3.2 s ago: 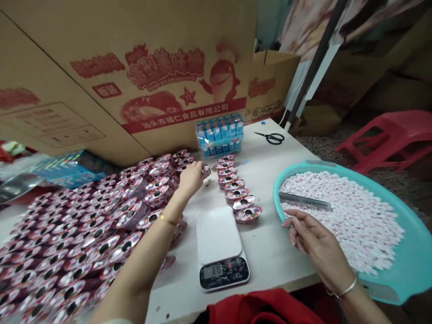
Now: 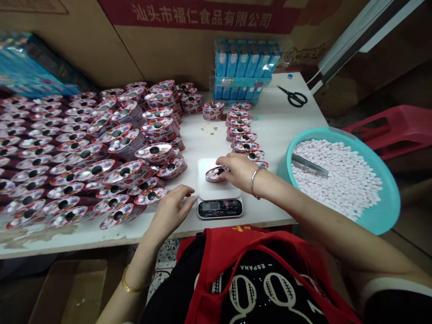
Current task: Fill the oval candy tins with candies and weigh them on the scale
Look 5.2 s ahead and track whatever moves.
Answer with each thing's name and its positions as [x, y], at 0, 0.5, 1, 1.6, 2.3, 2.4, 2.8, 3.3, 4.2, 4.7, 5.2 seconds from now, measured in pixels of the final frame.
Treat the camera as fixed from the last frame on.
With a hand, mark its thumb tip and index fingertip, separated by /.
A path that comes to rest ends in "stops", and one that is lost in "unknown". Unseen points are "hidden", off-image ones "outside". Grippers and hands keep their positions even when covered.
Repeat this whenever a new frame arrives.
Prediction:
oval candy tin: [216, 175] [216, 175] [216, 175] [224, 173] [229, 170] [229, 171] [229, 171] [223, 173] stops
handful of white candies: hidden hidden [257, 179] [242, 196] [241, 194] [242, 195] [247, 195] [255, 201] hidden hidden hidden
left hand: [196, 196]/[195, 194] [195, 193]/[194, 192] [205, 190]/[207, 175] [220, 176]/[220, 176] [233, 175]/[231, 170] [233, 173]/[231, 171] [219, 170]/[220, 163] [214, 175]/[212, 174] [213, 168]/[213, 164] [203, 173]/[205, 172] [209, 173]/[209, 171]
right hand: [223, 172]/[217, 168] [231, 151]/[232, 153] [256, 173]/[253, 169] [239, 184]/[234, 187] [240, 182]/[233, 187] [240, 183]/[233, 187] [244, 187]/[239, 186] [251, 193]/[249, 191] [246, 179]/[240, 172] [238, 175]/[234, 173] [242, 169]/[241, 172]

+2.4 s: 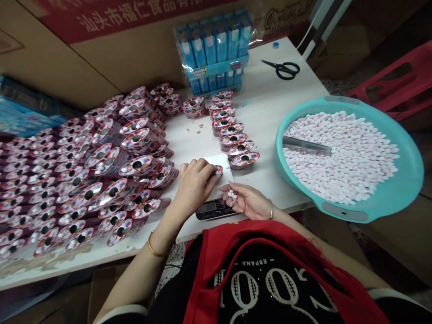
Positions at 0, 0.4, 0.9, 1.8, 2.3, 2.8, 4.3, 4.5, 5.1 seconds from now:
oval candy tin: [215, 172] [209, 175] stops
handful of white candies: [232, 194] [236, 195] [248, 198] hidden hidden hidden [255, 193] stops
left hand: [218, 174]/[216, 172] [198, 176]/[199, 168] [198, 180]/[197, 179] [193, 174]/[194, 169] [185, 182]/[188, 179] [190, 180]/[191, 177] [189, 173]/[191, 160] [194, 175]/[194, 160] [188, 176]/[187, 160]
right hand: [229, 182]/[222, 188] [232, 187]/[226, 186] [243, 190]/[240, 188] [235, 176]/[229, 170] [229, 173]/[226, 170] [222, 171]/[224, 173] [247, 180]/[245, 181] stops

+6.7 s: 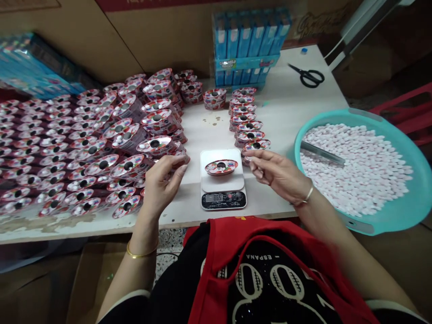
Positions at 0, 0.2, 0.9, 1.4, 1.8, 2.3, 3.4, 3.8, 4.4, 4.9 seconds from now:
oval candy tin: [221, 167] [221, 167] [221, 167] [221, 167] [222, 154] [217, 106] [217, 110] stops
oval candy tin: [157, 120] [157, 120] [157, 120] [157, 120] [157, 120] [157, 120] [219, 166] stops
handful of white candies: [258, 168] [277, 167] hidden hidden hidden hidden [267, 186] [259, 177] hidden hidden
left hand: [186, 167]/[189, 159] [190, 165]/[192, 157] [210, 169]/[208, 150] [205, 163]/[207, 153] [219, 159]/[222, 147] [211, 103]/[211, 95] [217, 168]/[215, 155] [190, 183]/[189, 176] [194, 181]/[194, 178] [191, 178]/[194, 173]
right hand: [251, 159]/[245, 154] [273, 163]/[268, 155] [270, 167]/[265, 163] [268, 168]/[265, 168] [260, 168]/[254, 175] [264, 171]/[257, 183] [258, 187]/[253, 184] [245, 179]/[245, 179] [224, 162]/[219, 162] [302, 143]/[303, 136]

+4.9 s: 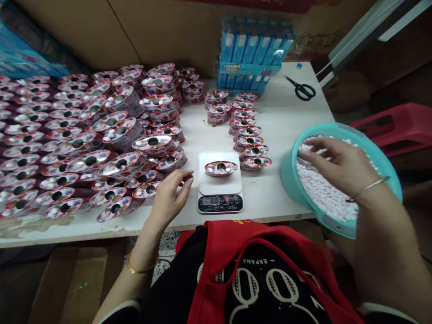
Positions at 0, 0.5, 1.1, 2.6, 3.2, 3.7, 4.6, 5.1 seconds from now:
oval candy tin: [221, 168] [221, 168] [221, 168] [221, 168] [218, 167] [220, 122] stops
oval candy tin: [153, 144] [153, 144] [153, 144] [153, 144] [153, 144] [153, 144] [222, 169] [218, 169]
handful of white candies: hidden [313, 185] [242, 161] [259, 181] [258, 179] [257, 178] [265, 191] [264, 188]
left hand: [192, 180]/[194, 175] [209, 183]/[213, 168] [209, 179]/[211, 165] [198, 166]/[203, 154] [212, 175]/[214, 158] [218, 125]/[220, 117] [222, 172]/[222, 165] [192, 178]/[193, 166]
right hand: [303, 152]/[303, 145] [306, 186]/[307, 187] [240, 162]/[235, 163] [260, 177]/[255, 173] [229, 163]/[225, 159] [259, 172]/[250, 171] [262, 191]/[254, 188] [257, 189]/[251, 186]

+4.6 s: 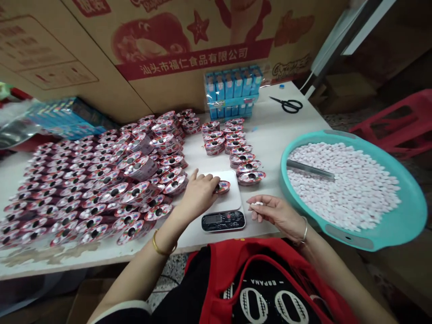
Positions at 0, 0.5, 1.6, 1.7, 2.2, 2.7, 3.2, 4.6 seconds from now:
oval candy tin: [220, 187] [217, 187] [217, 187] [217, 187] [217, 187] [217, 187] [216, 154] [214, 154]
oval candy tin: [162, 141] [162, 141] [162, 141] [162, 141] [162, 141] [162, 141] [162, 141] [171, 142]
left hand: [218, 191]/[218, 184] [191, 198]/[192, 188] [202, 200]/[204, 186] [202, 200]/[204, 187] [193, 197]/[195, 188] [219, 201]/[214, 177] [215, 157]/[215, 150] [173, 145]/[172, 135]
right hand: [251, 205]/[248, 203] [246, 202]/[245, 200] [217, 185]/[210, 182] [215, 184]/[207, 181] [308, 193]/[310, 191] [317, 186]/[315, 183] [326, 177]/[323, 174] [315, 183]/[312, 177]

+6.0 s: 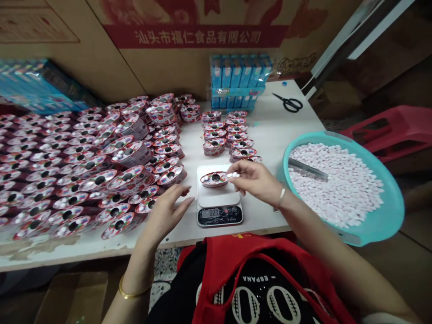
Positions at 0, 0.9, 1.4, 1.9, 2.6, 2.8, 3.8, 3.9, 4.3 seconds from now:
oval candy tin: [215, 179] [215, 179] [215, 179] [215, 179] [216, 150] [216, 152] stops
oval candy tin: [160, 111] [160, 111] [160, 111] [160, 111] [160, 111] [160, 111] [212, 183] [211, 182] [205, 182]
handful of white candies: [233, 176] [223, 160] [286, 164] [246, 191] [249, 197] [254, 197] hidden hidden hidden
left hand: [192, 197]/[192, 189] [192, 195]/[193, 188] [206, 193]/[204, 174] [220, 185]/[217, 163] [211, 153]/[219, 136] [208, 159]/[212, 145] [218, 188]/[220, 175] [217, 191]/[219, 171] [205, 112]/[215, 111]
right hand: [227, 178]/[229, 175] [224, 162]/[220, 158] [278, 162]/[280, 161] [240, 190]/[241, 195] [244, 194]/[244, 200] [249, 196]/[248, 201] [233, 187]/[234, 192] [234, 187]/[235, 192] [249, 186]/[247, 193]

